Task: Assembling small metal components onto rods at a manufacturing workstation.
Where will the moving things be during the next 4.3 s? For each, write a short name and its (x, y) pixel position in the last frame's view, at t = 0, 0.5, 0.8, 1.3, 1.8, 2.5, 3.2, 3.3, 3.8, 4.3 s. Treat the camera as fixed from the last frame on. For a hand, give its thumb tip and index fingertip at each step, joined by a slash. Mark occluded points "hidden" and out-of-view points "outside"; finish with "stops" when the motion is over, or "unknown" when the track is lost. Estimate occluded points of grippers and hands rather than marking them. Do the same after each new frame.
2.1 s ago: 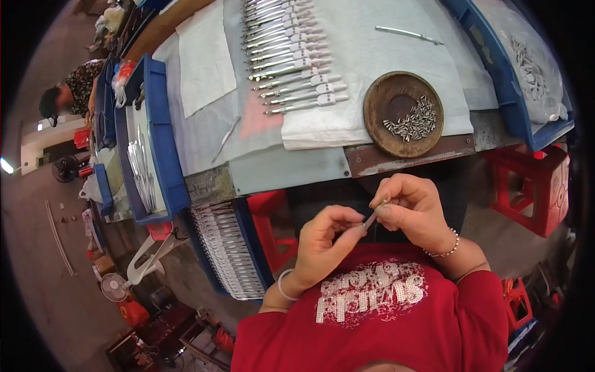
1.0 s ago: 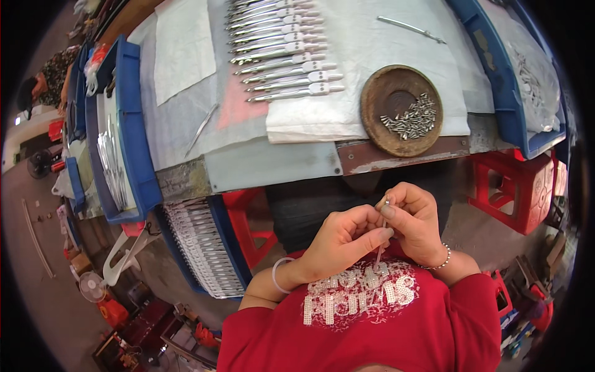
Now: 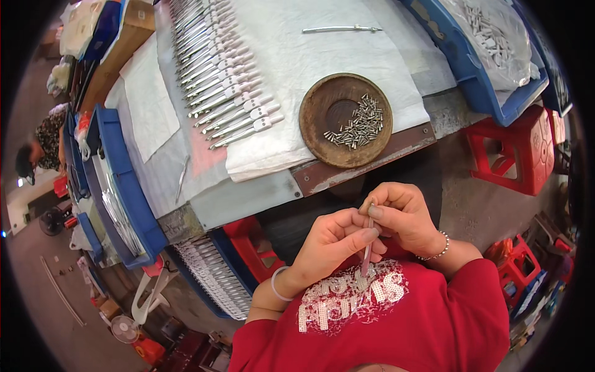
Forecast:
plain metal compass leg: (369, 242) (369, 242) (367, 241) (354, 246) (347, 218) (279, 248) (334, 221) (336, 219) (345, 217) (346, 233)
metal compass leg with thumbscrew: (342, 29) (342, 29) (342, 29) (342, 29) (342, 29) (338, 95) (350, 209) (352, 210) (358, 207) (363, 227)
left hand: (370, 230)/(377, 229) (375, 236)/(368, 232) (372, 234)/(368, 231) (357, 233)/(367, 231) (339, 225)/(346, 219) (279, 251)/(293, 240) (333, 229)/(336, 220) (333, 229)/(336, 221) (346, 232)/(346, 226) (353, 220)/(352, 220)
right hand: (372, 210)/(369, 212) (374, 208)/(369, 210) (369, 209)/(366, 211) (349, 214)/(358, 215) (354, 202)/(360, 196) (358, 109)/(339, 92) (337, 222)/(337, 213) (338, 223)/(339, 216) (344, 217)/(349, 214) (349, 198)/(361, 205)

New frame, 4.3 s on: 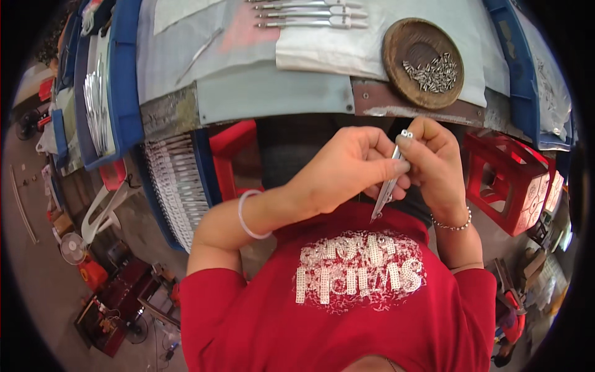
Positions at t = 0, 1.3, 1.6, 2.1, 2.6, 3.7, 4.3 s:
plain metal compass leg: (388, 175) (395, 178) (402, 175) (402, 165) (363, 173) (380, 175) (382, 143)
metal compass leg with thumbscrew: (392, 179) (401, 180) (407, 177) (491, 51) (458, 4) stops
left hand: (403, 161)/(397, 163) (419, 156)/(407, 161) (424, 152)/(415, 157) (410, 166)/(413, 156) (367, 170)/(375, 165) (386, 173)/(391, 166) (377, 158)/(386, 144)
right hand: (402, 139)/(410, 151) (418, 134)/(423, 149) (425, 129)/(430, 144) (498, 30)/(505, 35) unknown

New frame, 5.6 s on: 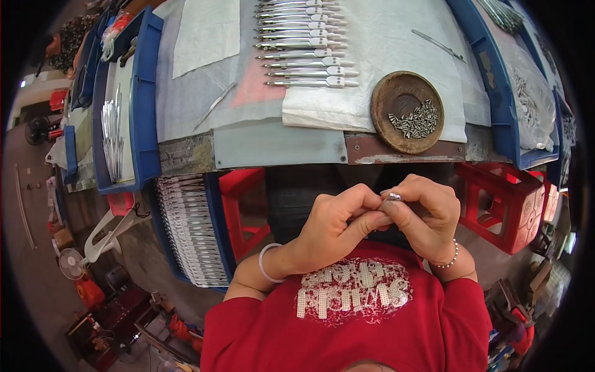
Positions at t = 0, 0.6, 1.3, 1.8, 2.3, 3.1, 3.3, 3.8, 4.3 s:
plain metal compass leg: (383, 205) (380, 209) (386, 215) (394, 221) (389, 220) (390, 233) (395, 228) (410, 218) (412, 211)
metal compass leg with thumbscrew: (393, 198) (385, 210) (390, 217) (398, 223) (392, 221) (393, 235) (399, 229) (414, 220) (417, 214)
left hand: (383, 216)/(380, 211) (389, 184)/(388, 188) (401, 184)/(397, 196) (402, 183)/(406, 199) (400, 183)/(401, 200) (407, 205)/(401, 215) (413, 198)/(408, 210) (427, 184)/(422, 196) (439, 177)/(426, 189)
right hand: (386, 204)/(389, 196) (388, 156)/(393, 167) (403, 165)/(407, 176) (410, 171)/(413, 186) (411, 172)/(412, 186) (413, 193)/(414, 203) (418, 187)/(418, 197) (433, 170)/(433, 181) (445, 165)/(440, 175)

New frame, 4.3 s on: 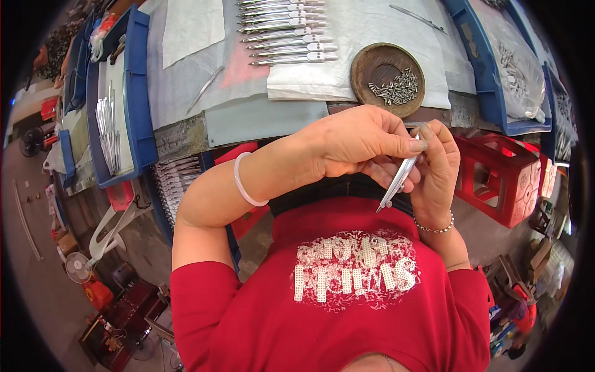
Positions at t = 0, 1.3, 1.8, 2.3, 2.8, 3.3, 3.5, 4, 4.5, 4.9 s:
plain metal compass leg: (398, 174) (398, 183) (396, 181) (399, 183) (415, 175) (402, 146) (406, 144) (382, 156) (396, 155) (407, 145)
metal compass leg with thumbscrew: (403, 177) (401, 187) (400, 184) (403, 186) (418, 178) (406, 149) (410, 148) (386, 162) (400, 156) (412, 148)
left hand: (421, 140)/(409, 152) (427, 160)/(409, 165) (423, 153)/(409, 162) (432, 161)/(415, 167) (446, 157)/(427, 164) (436, 123)/(417, 130) (429, 106)/(426, 130) (391, 127)/(401, 158) (395, 145)/(402, 159) (415, 159)/(414, 133)
right hand: (427, 130)/(424, 140) (434, 142)/(429, 150) (429, 139)/(427, 150) (436, 143)/(432, 155) (453, 141)/(445, 152) (442, 107)/(436, 124) (442, 109)/(438, 124) (506, 100)/(504, 96) (499, 70)/(501, 60) (452, 148)/(462, 126)

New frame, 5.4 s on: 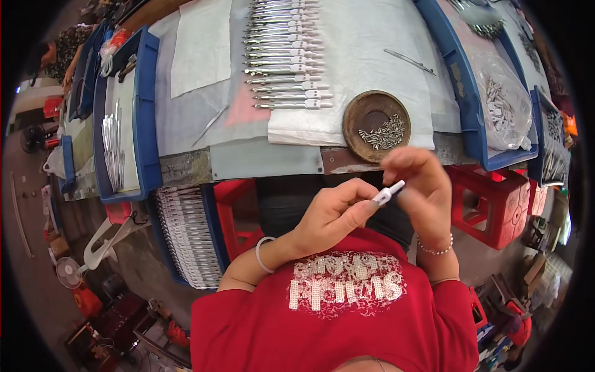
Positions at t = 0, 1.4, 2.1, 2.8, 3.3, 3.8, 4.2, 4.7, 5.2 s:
plain metal compass leg: (370, 206) (350, 223) (336, 212) (335, 211) (337, 210) (341, 202) (339, 199) (327, 201) hidden
metal compass leg with thumbscrew: (373, 208) (353, 225) (340, 214) (339, 212) (341, 211) (344, 204) (342, 201) (329, 202) hidden
white plastic compass head: (387, 193) (363, 200) (350, 187) (349, 188) (351, 187) (354, 177) (349, 172) (336, 176) (351, 175)
left hand: (373, 208)/(378, 203) (352, 193)/(368, 209) (338, 185)/(353, 201) (337, 186)/(352, 204) (340, 185)/(354, 203) (344, 181)/(357, 195) (336, 178)/(352, 190) (327, 178)/(340, 189) (345, 184)/(349, 190)
right hand: (400, 188)/(401, 159) (365, 137)/(357, 145) (403, 125)/(399, 118) (395, 123)/(398, 116) (396, 122)/(399, 116) (393, 155)/(388, 151) (365, 181)/(355, 178) (350, 185)/(347, 170) (359, 183)/(361, 161)

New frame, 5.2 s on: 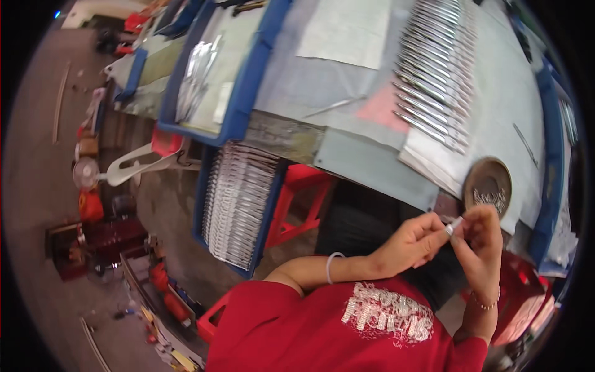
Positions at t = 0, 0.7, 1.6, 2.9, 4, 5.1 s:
plain metal compass leg: hidden hidden (422, 256) (425, 246) (422, 259) (408, 256)
metal compass leg with thumbscrew: hidden hidden (424, 260) (427, 248) (425, 261) (411, 259)
white plastic compass head: (452, 227) (460, 247) (441, 241) (444, 223) (453, 230) (429, 214)
left hand: (443, 233)/(441, 239) (450, 246)/(458, 251) (433, 236)/(436, 257) (435, 216)/(440, 231) (441, 233)/(450, 247) (430, 241)/(452, 219)
right hand: (455, 238)/(468, 218) (448, 256)/(451, 243) (488, 193)/(493, 192) (454, 234)/(461, 231) (452, 233)/(448, 226) (442, 245)/(439, 232)

